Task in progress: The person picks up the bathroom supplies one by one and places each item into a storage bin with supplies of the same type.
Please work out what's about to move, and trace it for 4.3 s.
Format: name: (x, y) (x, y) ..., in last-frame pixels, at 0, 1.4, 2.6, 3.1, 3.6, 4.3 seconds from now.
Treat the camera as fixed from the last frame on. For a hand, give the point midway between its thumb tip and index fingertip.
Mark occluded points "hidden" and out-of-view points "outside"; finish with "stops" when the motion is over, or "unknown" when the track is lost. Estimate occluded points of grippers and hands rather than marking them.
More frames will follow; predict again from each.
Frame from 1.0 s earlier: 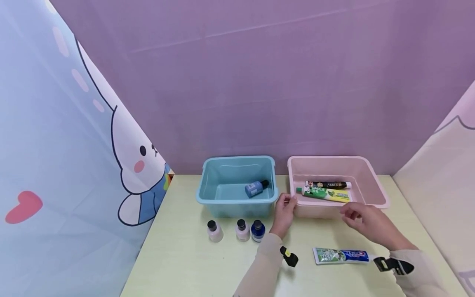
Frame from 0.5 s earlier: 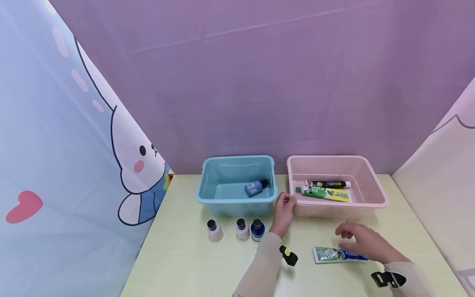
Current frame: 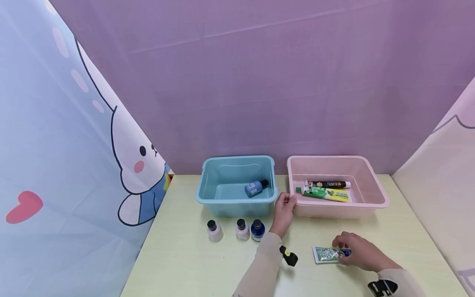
blue and green toothpaste tube: (341, 255) (341, 255) (340, 253) (341, 249) (341, 241) (342, 229)
right hand: (334, 255) (336, 259) (335, 257) (335, 253) (335, 245) (336, 233)

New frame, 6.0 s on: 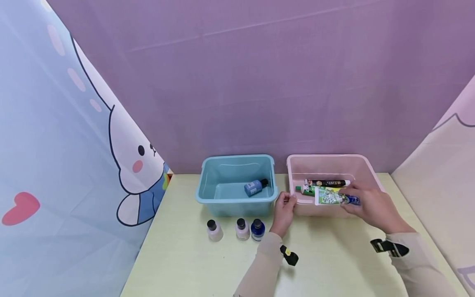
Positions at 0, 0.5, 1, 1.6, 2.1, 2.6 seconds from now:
blue and green toothpaste tube: (346, 199) (345, 190) (342, 183) (336, 177) (332, 173) (334, 174)
right hand: (340, 201) (340, 192) (337, 186) (331, 179) stops

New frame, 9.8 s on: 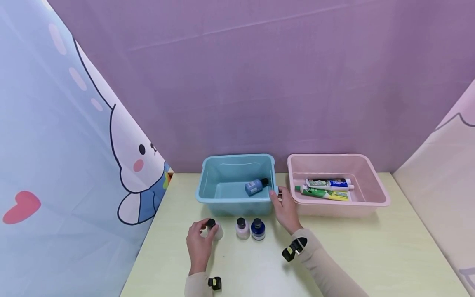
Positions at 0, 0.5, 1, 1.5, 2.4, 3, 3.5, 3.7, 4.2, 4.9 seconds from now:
pale pink bottle with black cap: (215, 229) (214, 229) (213, 227) (211, 221) (209, 215) (208, 209) (208, 205) (209, 202) (213, 194) (215, 185)
left hand: (212, 223) (211, 223) (209, 221) (207, 215) (204, 208) (204, 201) (206, 197) (207, 194) (209, 185) (214, 176)

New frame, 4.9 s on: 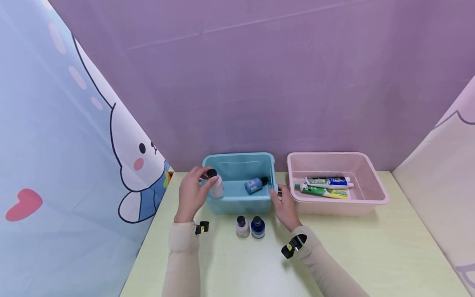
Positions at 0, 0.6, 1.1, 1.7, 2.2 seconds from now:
pale pink bottle with black cap: (215, 183) (219, 178) (220, 177) stops

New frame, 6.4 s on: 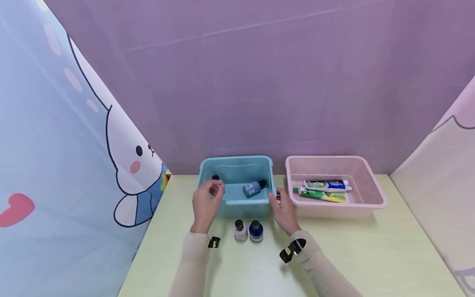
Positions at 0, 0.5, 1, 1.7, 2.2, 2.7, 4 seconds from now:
left hand: (221, 185) (224, 205) (233, 217) (240, 224) (240, 225) (240, 225) (235, 218)

